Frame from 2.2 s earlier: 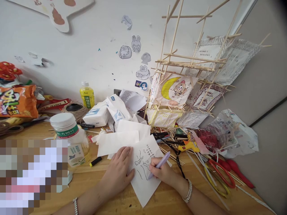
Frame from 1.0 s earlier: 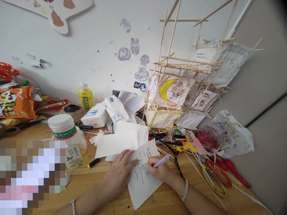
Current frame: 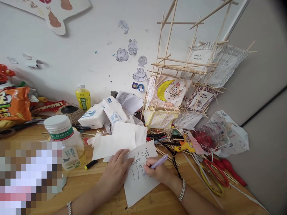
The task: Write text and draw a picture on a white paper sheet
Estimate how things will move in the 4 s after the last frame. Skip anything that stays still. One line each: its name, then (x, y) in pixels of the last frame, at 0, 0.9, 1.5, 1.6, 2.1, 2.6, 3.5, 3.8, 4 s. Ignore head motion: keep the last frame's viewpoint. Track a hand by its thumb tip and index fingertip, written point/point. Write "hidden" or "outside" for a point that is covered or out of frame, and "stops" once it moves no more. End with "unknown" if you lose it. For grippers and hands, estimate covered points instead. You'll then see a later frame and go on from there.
purple pen: (157, 164) (156, 164) (156, 164) (157, 164) (156, 163) (161, 158) (173, 156) (168, 158) (156, 165)
white paper sheet with text and drawing: (141, 173) (141, 173) (141, 173) (141, 173) (141, 173) (141, 173) (150, 174) (152, 178) (152, 181)
left hand: (123, 167)/(134, 160) (125, 165)/(133, 160) (125, 165)/(133, 160) (126, 165)/(133, 160) (125, 165)/(133, 161) (125, 165)/(133, 157) (129, 171)/(136, 163) (130, 175)/(139, 171) (134, 178)/(139, 177)
right hand: (144, 167)/(150, 173) (144, 167)/(151, 173) (145, 166)/(152, 171) (145, 166)/(153, 171) (146, 166)/(152, 171) (149, 159)/(152, 166) (159, 146)/(158, 147) (152, 155)/(154, 160) (142, 168)/(149, 172)

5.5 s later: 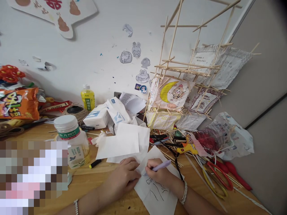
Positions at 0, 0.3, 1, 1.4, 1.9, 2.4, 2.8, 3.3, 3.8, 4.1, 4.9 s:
purple pen: (159, 167) (159, 167) (167, 157) (164, 156) (167, 154) (178, 147) (175, 152) (168, 156) (160, 165) (168, 164) (161, 166)
white paper sheet with text and drawing: (155, 182) (155, 182) (155, 182) (155, 180) (154, 170) (146, 161) (147, 161) (147, 174) (145, 186) (143, 188) (143, 197)
left hand: (138, 177)/(138, 184) (138, 177)/(139, 182) (136, 176)/(143, 171) (133, 176)/(145, 169) (134, 169)/(143, 161) (132, 160)/(135, 151) (131, 155)/(131, 144) (133, 166)/(135, 155) (138, 173)/(142, 175) (137, 182)/(146, 171) (139, 188)/(148, 168)
right hand: (147, 168)/(153, 172) (147, 169)/(154, 173) (154, 156)/(157, 163) (157, 149)/(156, 148) (160, 148)/(157, 146) (168, 139)/(165, 139) (163, 149)/(162, 144) (158, 156)/(156, 151) (151, 159)/(147, 154) (152, 159)/(151, 163) (147, 165)/(153, 171)

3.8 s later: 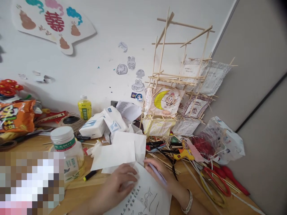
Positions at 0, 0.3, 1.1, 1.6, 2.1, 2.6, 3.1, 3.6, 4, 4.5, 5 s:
purple pen: (157, 174) (165, 172) (158, 174) stops
white paper sheet with text and drawing: (141, 197) (139, 200) (140, 209) stops
left hand: (134, 183)/(138, 185) (133, 194)/(143, 181) (135, 199)/(145, 177) stops
right hand: (148, 168)/(143, 163) (148, 167)/(147, 171) (144, 174)/(150, 180) (143, 176)/(149, 182) (144, 174)/(150, 181) (144, 175)/(150, 181) (144, 175)/(151, 181) (145, 174)/(151, 180) (147, 176)/(151, 181) (148, 177)/(152, 181) (148, 179)/(153, 182)

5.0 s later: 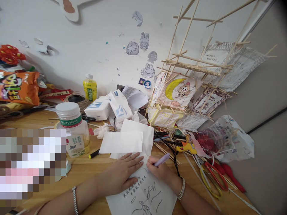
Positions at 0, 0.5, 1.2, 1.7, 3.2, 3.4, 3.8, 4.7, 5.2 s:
right hand: (149, 164)/(155, 168) (149, 165)/(154, 169) (149, 165)/(154, 169) (146, 160)/(152, 167) (147, 159)/(153, 165) (148, 158)/(154, 165) (149, 158)/(155, 164) (150, 159)/(154, 164) (151, 160)/(155, 164)

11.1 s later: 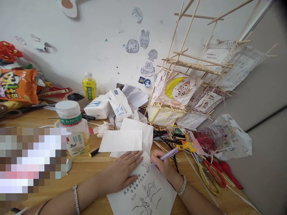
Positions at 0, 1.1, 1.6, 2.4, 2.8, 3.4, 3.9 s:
purple pen: (165, 156) (167, 152) (164, 156) (161, 160) (159, 162) (160, 164) (160, 165)
white paper sheet with text and drawing: (142, 187) (149, 167) (144, 171) (135, 179) stops
left hand: (138, 178)/(145, 159) (125, 153)/(133, 144) (139, 169)/(147, 163) (149, 198)/(153, 190) (149, 200)/(153, 192) (150, 204)/(154, 193) (151, 204)/(153, 192)
right hand: (153, 157)/(156, 163) (160, 143)/(158, 143) (156, 148)/(154, 144) (147, 160)/(150, 164) (147, 160)/(152, 167) (147, 160)/(152, 169) (147, 161)/(153, 170)

